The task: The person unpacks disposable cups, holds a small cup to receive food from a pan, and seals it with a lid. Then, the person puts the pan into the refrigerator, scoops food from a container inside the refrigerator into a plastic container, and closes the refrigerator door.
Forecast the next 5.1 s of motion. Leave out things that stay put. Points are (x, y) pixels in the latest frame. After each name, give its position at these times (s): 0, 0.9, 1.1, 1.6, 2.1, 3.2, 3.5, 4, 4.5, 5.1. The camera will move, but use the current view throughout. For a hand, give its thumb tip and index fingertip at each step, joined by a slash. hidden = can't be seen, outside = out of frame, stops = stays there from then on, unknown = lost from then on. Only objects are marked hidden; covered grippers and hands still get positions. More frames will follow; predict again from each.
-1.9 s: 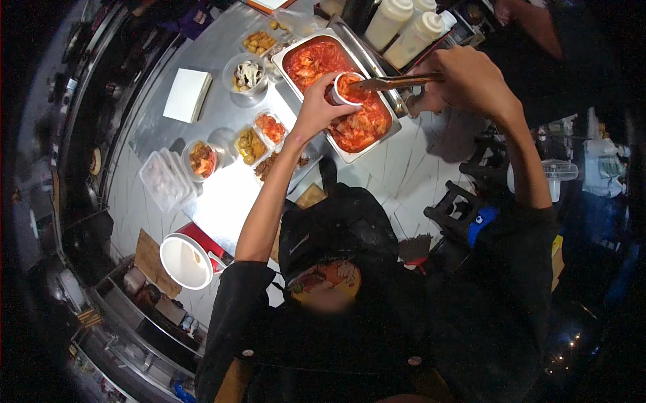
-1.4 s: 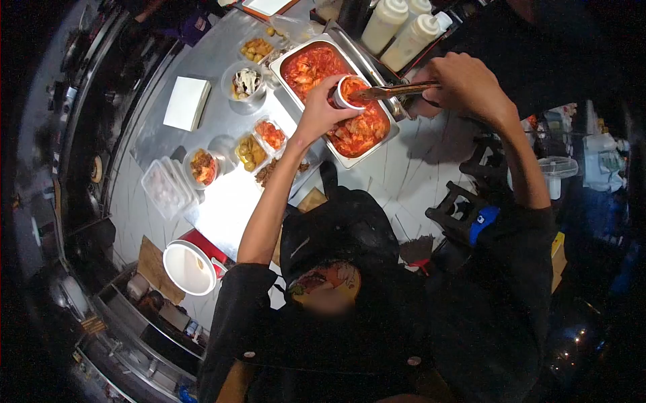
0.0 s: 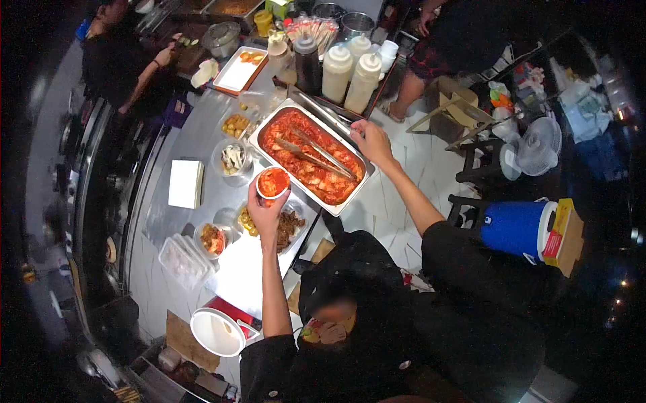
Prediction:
small white cup of kimchi: (273, 183) (273, 192) (273, 197) (265, 216) (280, 225) (316, 224) (319, 212) (341, 163) (353, 152) (354, 145)
steel pan lid: (328, 117) (331, 117) (330, 117) (307, 161) (306, 159) (309, 154) stops
left hand: (288, 191)/(265, 173) (290, 202)/(264, 183) (290, 206)/(264, 187) (283, 224)/(254, 206) (297, 233)/(269, 215) (334, 233)/(306, 214) (336, 218)/(305, 204) (357, 164)/(330, 161) (369, 151)/(340, 149) (370, 144)/(341, 141)
right hand: (354, 133)/(355, 127) (365, 111)/(364, 109) (363, 118)/(363, 114) (312, 200)/(309, 188) (309, 158)/(297, 144) (416, 211)/(415, 200) (394, 174)/(394, 160) (404, 70)/(407, 56) (392, 61)/(391, 38) (395, 58)/(403, 35)

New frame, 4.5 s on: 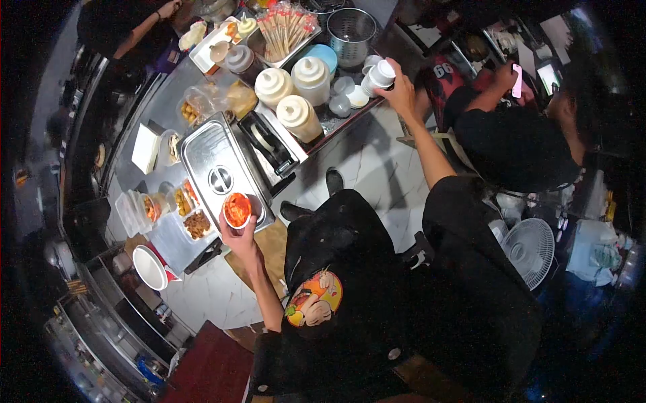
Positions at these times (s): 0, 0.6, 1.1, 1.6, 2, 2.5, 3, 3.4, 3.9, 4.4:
stack of plastic cup lids: (357, 97) (357, 97) (355, 100) (351, 100) (347, 97) (346, 102) stops
right hand: (376, 91)/(389, 60) (380, 90)/(407, 61) (358, 98)/(358, 90) (356, 102)/(351, 80) (350, 108)/(348, 85) (349, 113)/(348, 89) (351, 110)/(347, 87) (356, 100)/(350, 86) (348, 116)/(346, 92) (348, 115)/(347, 92)

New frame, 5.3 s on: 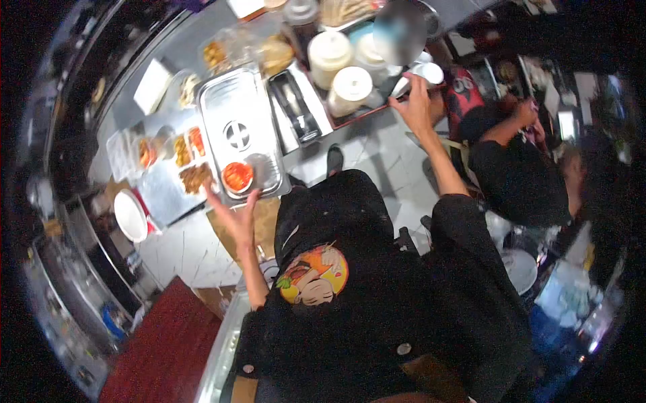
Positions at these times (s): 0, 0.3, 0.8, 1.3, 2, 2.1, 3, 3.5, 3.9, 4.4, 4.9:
small white cup of kimchi: (237, 178) (237, 178) (237, 178) (237, 178) (237, 178) (237, 178) (230, 180) (229, 180) (227, 180) (231, 178) (233, 193)
stack of plastic cup lids: (401, 88) (399, 124) (399, 151) (414, 92) (376, 97) (376, 97) hidden hidden hidden hidden hidden
round plastic cup lid: hidden hidden (439, 158) (469, 177) (355, 177) (283, 201) (190, 203) (196, 200) (199, 197) (209, 191) (210, 205)
left hand: (256, 190)/(214, 181) (359, 172)/(357, 149) (405, 158)/(402, 129) (418, 106)/(420, 79) (304, 201)/(300, 190) (260, 204)/(258, 198) (227, 182)/(229, 175) (226, 177)/(228, 171) (224, 175)/(222, 167) (230, 176)/(229, 170) (232, 180)/(230, 170)
right hand: (393, 98)/(407, 74) (389, 142)/(405, 107) (406, 178)/(429, 141) (446, 186)/(464, 168) (395, 168)/(375, 128) (330, 187)/(312, 144) (234, 195)/(217, 169) (235, 194)/(218, 170) (238, 188)/(227, 161) (244, 176)/(240, 154) (240, 168)/(240, 155)

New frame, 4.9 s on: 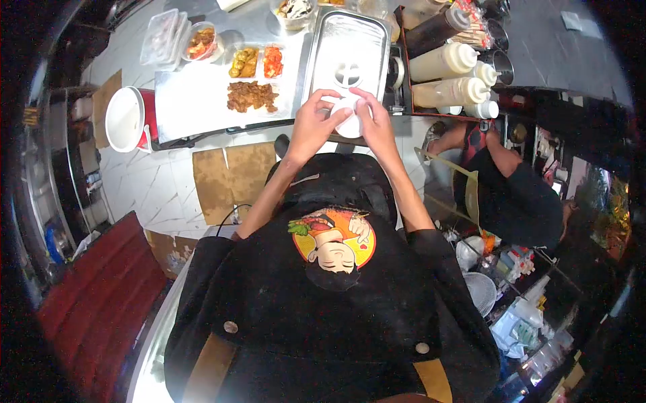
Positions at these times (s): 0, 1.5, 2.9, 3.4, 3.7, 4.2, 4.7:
small white cup of kimchi: (348, 121) (192, 119) (188, 91) hidden hidden hidden hidden
round plastic cup lid: (348, 117) (189, 118) (187, 89) hidden hidden hidden hidden
glass refrigerator door: (156, 343) (156, 343) (156, 343) (156, 343) (237, 396) (228, 371) (305, 279)
left hand: (346, 108)/(338, 98) (168, 120)/(165, 123) (318, 91)/(317, 86) stops
right hand: (357, 102)/(354, 91) (392, 104)/(388, 92) (401, 151)/(411, 148) (279, 361)/(284, 364) (270, 355)/(274, 358) (258, 317)/(266, 327) (339, 235)/(338, 236)

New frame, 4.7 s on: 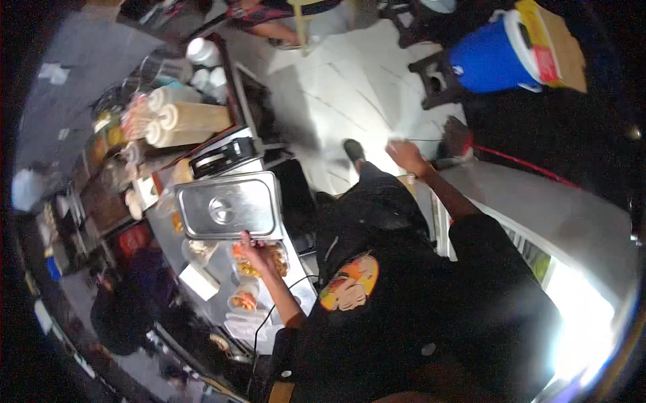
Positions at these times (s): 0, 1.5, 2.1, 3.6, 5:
steel pan of kimchi: (228, 209) (438, 247) (443, 266) (450, 256) (455, 253)
steel pan lid: (223, 210) (439, 248) (444, 267) (453, 258) (458, 255)
glass refrigerator door: (429, 207) (431, 357) stops
left hand: (241, 233)/(242, 238) (401, 246)/(397, 245) (421, 252)/(417, 254) (456, 249)/(452, 248) (468, 208)/(467, 212)
right hand: (388, 156)/(391, 153) (450, 234)/(447, 231) (448, 268)/(443, 271) (452, 268)/(449, 265) (456, 263)/(455, 260)

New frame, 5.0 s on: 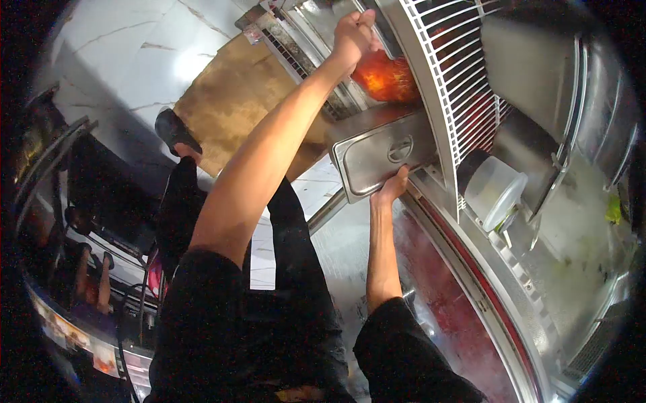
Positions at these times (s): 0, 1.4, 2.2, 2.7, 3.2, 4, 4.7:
steel pan of kimchi: (388, 147) (372, 168) (392, 85) (403, 42) (407, 19) hidden hidden
steel pan lid: (399, 150) (387, 173) (404, 78) (413, 36) (417, 14) hidden hidden
glass refrigerator door: (419, 287) (419, 287) (419, 287) (419, 287) (419, 287) (419, 287) (397, 388)
left hand: (368, 14)/(372, 28) (325, 186)/(310, 189) (356, 65)/(337, 77) (384, 35)/(390, 31) (377, 40)/(380, 26) unknown
right hand: (404, 166)/(399, 159) (404, 190)/(392, 185) (449, 104)/(444, 94) (448, 90)/(443, 78) (429, 63)/(445, 56) (292, 361)/(306, 347) (304, 396)/(295, 393)

